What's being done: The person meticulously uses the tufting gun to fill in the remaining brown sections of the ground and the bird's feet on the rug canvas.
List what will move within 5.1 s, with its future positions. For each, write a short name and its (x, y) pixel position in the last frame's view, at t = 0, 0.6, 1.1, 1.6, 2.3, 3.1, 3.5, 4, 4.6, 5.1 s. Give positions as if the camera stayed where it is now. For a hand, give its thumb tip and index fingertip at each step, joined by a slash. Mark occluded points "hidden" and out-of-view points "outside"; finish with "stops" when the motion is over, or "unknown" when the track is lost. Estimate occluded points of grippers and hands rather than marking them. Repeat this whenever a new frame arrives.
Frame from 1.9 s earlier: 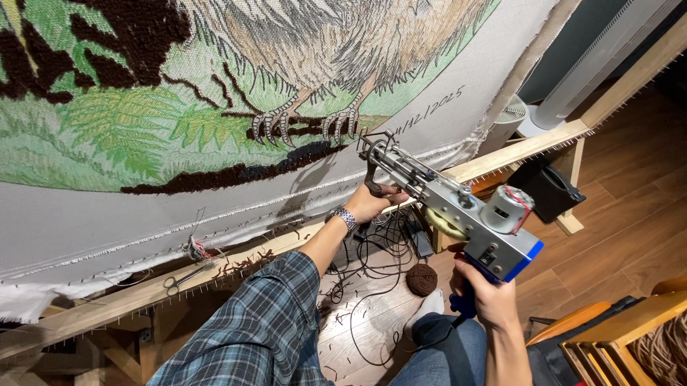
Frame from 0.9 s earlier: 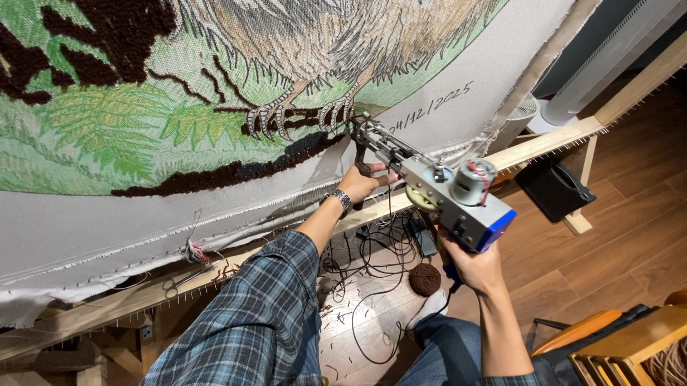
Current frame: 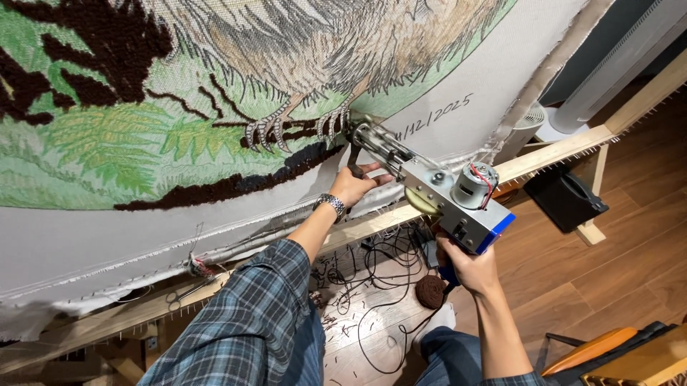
silver and blue tufting gun: (438, 193) (464, 206) (503, 228) (471, 226) (438, 198) (444, 188) (471, 219) (512, 239) (516, 253) (490, 253)
left hand: (390, 183)/(377, 169) (399, 187)/(394, 177) (425, 207)/(424, 203) (405, 213)/(408, 211) (393, 188)/(382, 178) (393, 180)/(384, 166) (413, 203)/(406, 191) (424, 203)/(424, 201) (367, 145)/(368, 150) (388, 236)/(400, 208)
right hand: (442, 237)/(443, 247) (462, 258)/(468, 275) (505, 286)/(511, 314) (473, 280)/(480, 301) (441, 245)/(444, 258) (439, 241)/(444, 248) (462, 274)/(472, 288) (510, 306)/(512, 294) (514, 321)/(520, 316) (492, 316)/(496, 308)

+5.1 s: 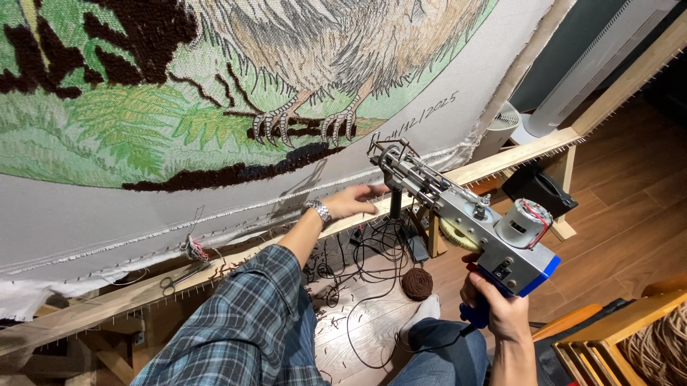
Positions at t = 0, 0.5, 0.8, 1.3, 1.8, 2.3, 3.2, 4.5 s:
silver and blue tufting gun: (470, 222) (471, 220) (477, 216) (476, 220) (467, 219) (462, 220) (448, 210) (420, 181)
left hand: (380, 214)/(391, 190) (379, 171)/(371, 156) (355, 134)/(357, 137) (361, 149)/(358, 152) (390, 221)/(386, 190) (407, 201)/(401, 195) (390, 196)/(382, 189) (377, 174)/(367, 167)
right hand: (472, 275)/(475, 269) (472, 272)/(473, 270) (476, 271)/(480, 267) (477, 274)/(476, 268) (469, 275)/(474, 268) (466, 277)/(467, 268) (450, 257)/(453, 267) (419, 217)/(421, 229)

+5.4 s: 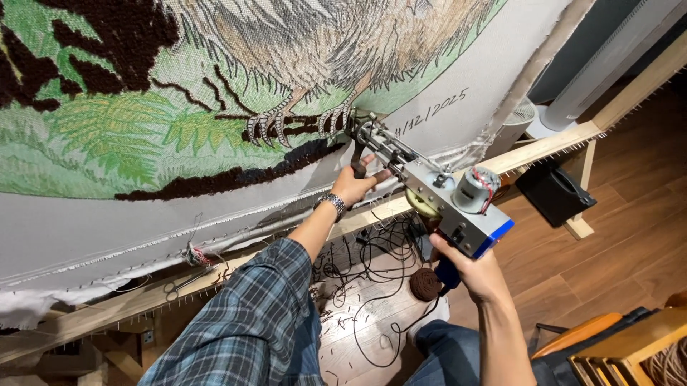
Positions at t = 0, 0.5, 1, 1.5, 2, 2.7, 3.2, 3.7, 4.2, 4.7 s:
silver and blue tufting gun: (436, 191) (482, 222) (460, 216) (450, 208) (451, 207) (428, 192) (428, 187) (430, 179) (441, 190) (481, 220)
left hand: (388, 175)/(373, 162) (419, 200)/(416, 195) (394, 216)/(390, 218) (390, 213)/(389, 212) (391, 214)/(387, 205) (385, 195)/(377, 186) (376, 180)/(367, 176) (378, 175)/(367, 173) (392, 174)/(373, 161) (417, 206)/(414, 205)
right hand: (427, 238)/(438, 244) (480, 278)/(486, 275) (462, 273)/(466, 267) (452, 261)/(456, 258) (446, 258)/(447, 266) (439, 242)/(450, 242) (431, 234)/(432, 242) (428, 233)/(437, 231) (441, 236)/(450, 239) (482, 281)/(481, 269)

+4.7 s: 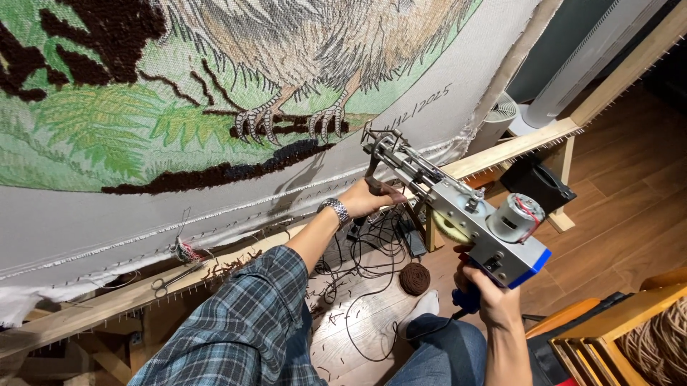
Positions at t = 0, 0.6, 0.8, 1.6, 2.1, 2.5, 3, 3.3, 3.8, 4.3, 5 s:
silver and blue tufting gun: (464, 210) (472, 210) (467, 210) (454, 208) (447, 206) (443, 202) (444, 205) (441, 203) (434, 197) (414, 180) (414, 176)
left hand: (403, 198)/(400, 198) (348, 129)/(350, 132) (353, 142)/(351, 147) (348, 132)/(350, 138) (374, 205)/(375, 195) (389, 184)/(383, 185) (374, 201)/(386, 202) (389, 199)/(377, 199) (387, 196)/(375, 196) (376, 181)/(369, 169) (379, 169)/(367, 155)
right hand: (465, 268)/(464, 257) (470, 270)/(469, 263) (467, 270)/(464, 260) (459, 268)/(457, 254) (451, 263)/(448, 252) (445, 258)/(450, 256) (446, 262)/(447, 253) (444, 261)/(447, 258) (439, 251)/(438, 247) (410, 225)/(412, 235) (410, 220)/(411, 232)

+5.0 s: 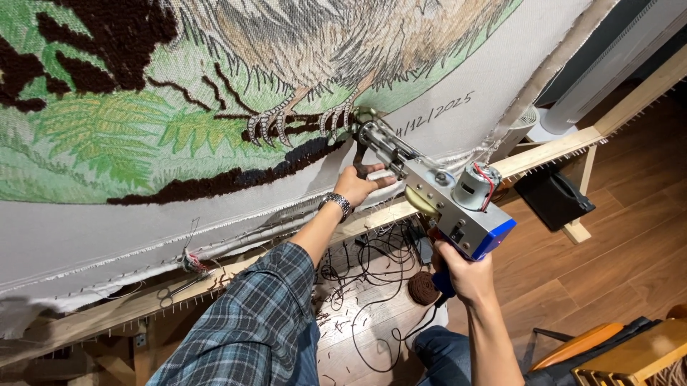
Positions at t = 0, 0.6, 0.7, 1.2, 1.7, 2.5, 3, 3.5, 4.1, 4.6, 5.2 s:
silver and blue tufting gun: (438, 193) (461, 218) (471, 223) (497, 234) (483, 226) (458, 211) (435, 194) (438, 194) (457, 219) (490, 232) (469, 223)
left hand: (399, 182)/(385, 167) (410, 195)/(403, 189) (415, 205)/(404, 203) (430, 215)/(424, 210) (410, 222)/(409, 219) (403, 211)/(394, 202) (390, 189)/(383, 176) (393, 184)/(384, 170) (411, 195)/(405, 208) (416, 215)/(418, 220) (398, 210)/(406, 213)
right hand: (435, 244)/(436, 257) (461, 280)/(471, 270) (472, 289)/(478, 281) (496, 305)/(496, 291) (486, 298)/(486, 282) (454, 269)/(461, 273) (436, 250)/(435, 262) (439, 251)/(438, 261) (461, 284)/(475, 271) (492, 304)/(484, 282) (473, 290)/(475, 296)

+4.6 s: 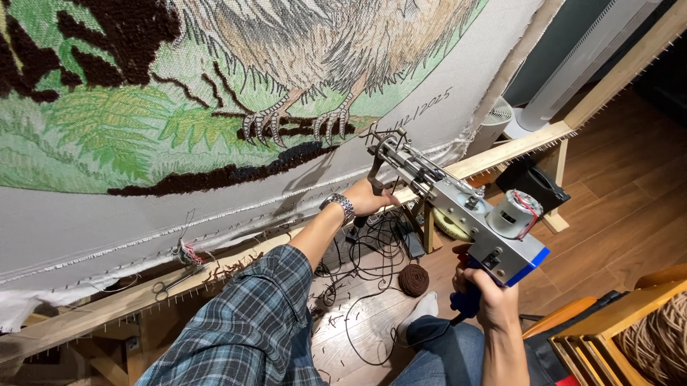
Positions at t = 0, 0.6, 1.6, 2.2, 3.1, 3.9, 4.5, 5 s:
silver and blue tufting gun: (464, 209) (446, 203) (416, 180) (419, 178) (457, 206) (436, 198) (417, 180) (425, 187)
left hand: (398, 199)/(400, 204) (382, 196)/(389, 198) (377, 173)/(372, 164) (378, 170)/(372, 162) (389, 200)/(382, 197) (379, 203)/(369, 200) (378, 178)/(372, 166) (380, 173)/(370, 165)
right hand: (466, 271)/(459, 253) (450, 260)/(452, 266) (415, 231)/(415, 238) (418, 229)/(417, 234) (460, 267)/(460, 263) (442, 251)/(436, 245) (415, 227)/(414, 231) (425, 238)/(428, 239)

